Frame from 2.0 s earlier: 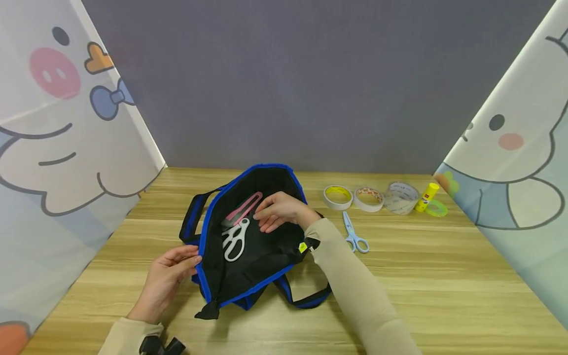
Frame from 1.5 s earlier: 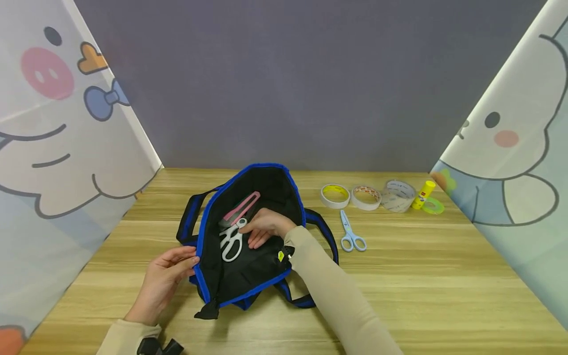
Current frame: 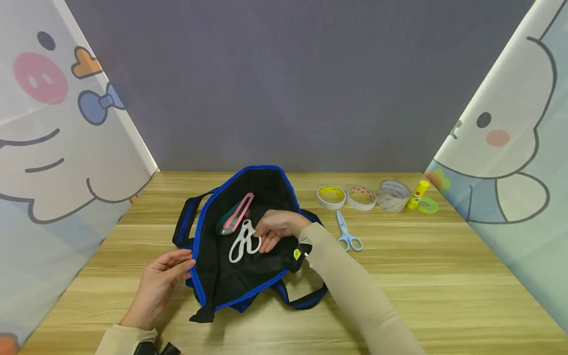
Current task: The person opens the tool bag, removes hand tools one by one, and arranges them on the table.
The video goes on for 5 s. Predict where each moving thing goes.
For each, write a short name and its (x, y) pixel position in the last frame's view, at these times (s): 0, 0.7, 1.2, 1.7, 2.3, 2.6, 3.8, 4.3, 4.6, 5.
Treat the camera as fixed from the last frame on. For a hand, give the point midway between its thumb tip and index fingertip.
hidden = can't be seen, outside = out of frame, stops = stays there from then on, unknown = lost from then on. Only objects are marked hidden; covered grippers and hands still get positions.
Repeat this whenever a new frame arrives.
white scissors: (244, 240) (265, 233) (292, 225) (332, 222) (365, 240) (374, 246) stops
right hand: (250, 241) (274, 236) (305, 231) (348, 235) (385, 253) (393, 258) (396, 264) (394, 254) (375, 233) (340, 218)

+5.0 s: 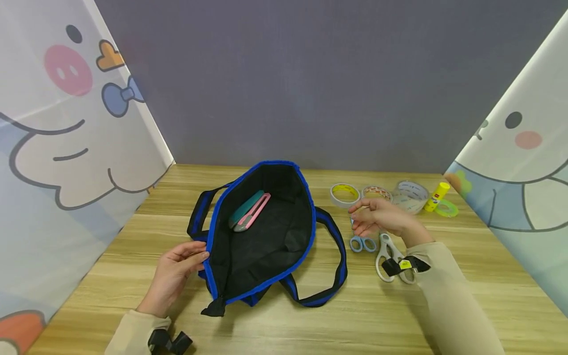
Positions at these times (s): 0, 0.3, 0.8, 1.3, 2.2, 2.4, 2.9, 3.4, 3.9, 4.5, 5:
pink utility knife: (252, 212) (252, 212) (252, 212) (252, 212) (251, 213) (254, 213) (256, 214) (259, 216) (268, 216) (271, 215) (284, 215)
right hand: (354, 218) (326, 210) (280, 206) (258, 208) (253, 217) (255, 218) (256, 219) (257, 220) (265, 218) (271, 214) (286, 215)

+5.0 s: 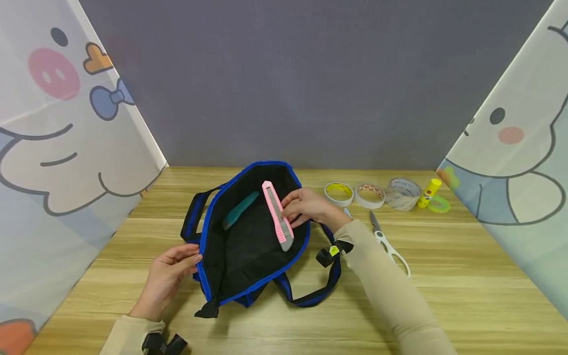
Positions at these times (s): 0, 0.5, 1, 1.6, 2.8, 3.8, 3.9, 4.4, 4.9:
pink utility knife: (278, 215) (302, 213) (357, 213) (401, 223) (400, 238) stops
right hand: (280, 215) (306, 212) (364, 212) (407, 223) (409, 238) (344, 197) (331, 196) (277, 200) (250, 207)

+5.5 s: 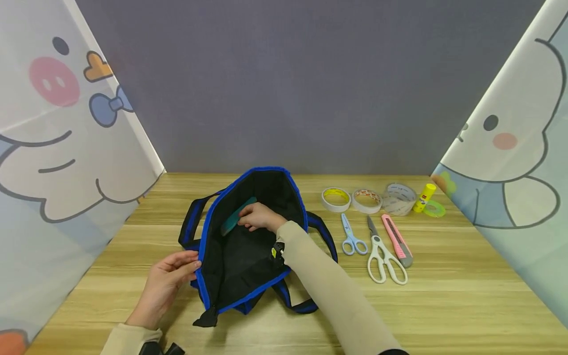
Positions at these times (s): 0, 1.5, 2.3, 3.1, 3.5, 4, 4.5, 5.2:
right hand: (234, 221) (226, 216) (218, 223) (223, 221) (235, 216) (234, 225) (245, 232) (241, 225)

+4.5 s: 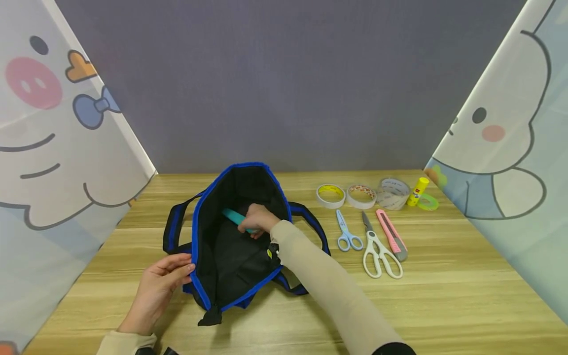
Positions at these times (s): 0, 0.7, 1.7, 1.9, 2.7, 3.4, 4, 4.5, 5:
teal utility knife: (240, 220) (238, 222) (246, 223) (249, 220) (282, 210) (337, 216) (379, 216) hidden hidden
right hand: (240, 232) (236, 226) (250, 221) (255, 220) (290, 215) (349, 221) (393, 223) unknown

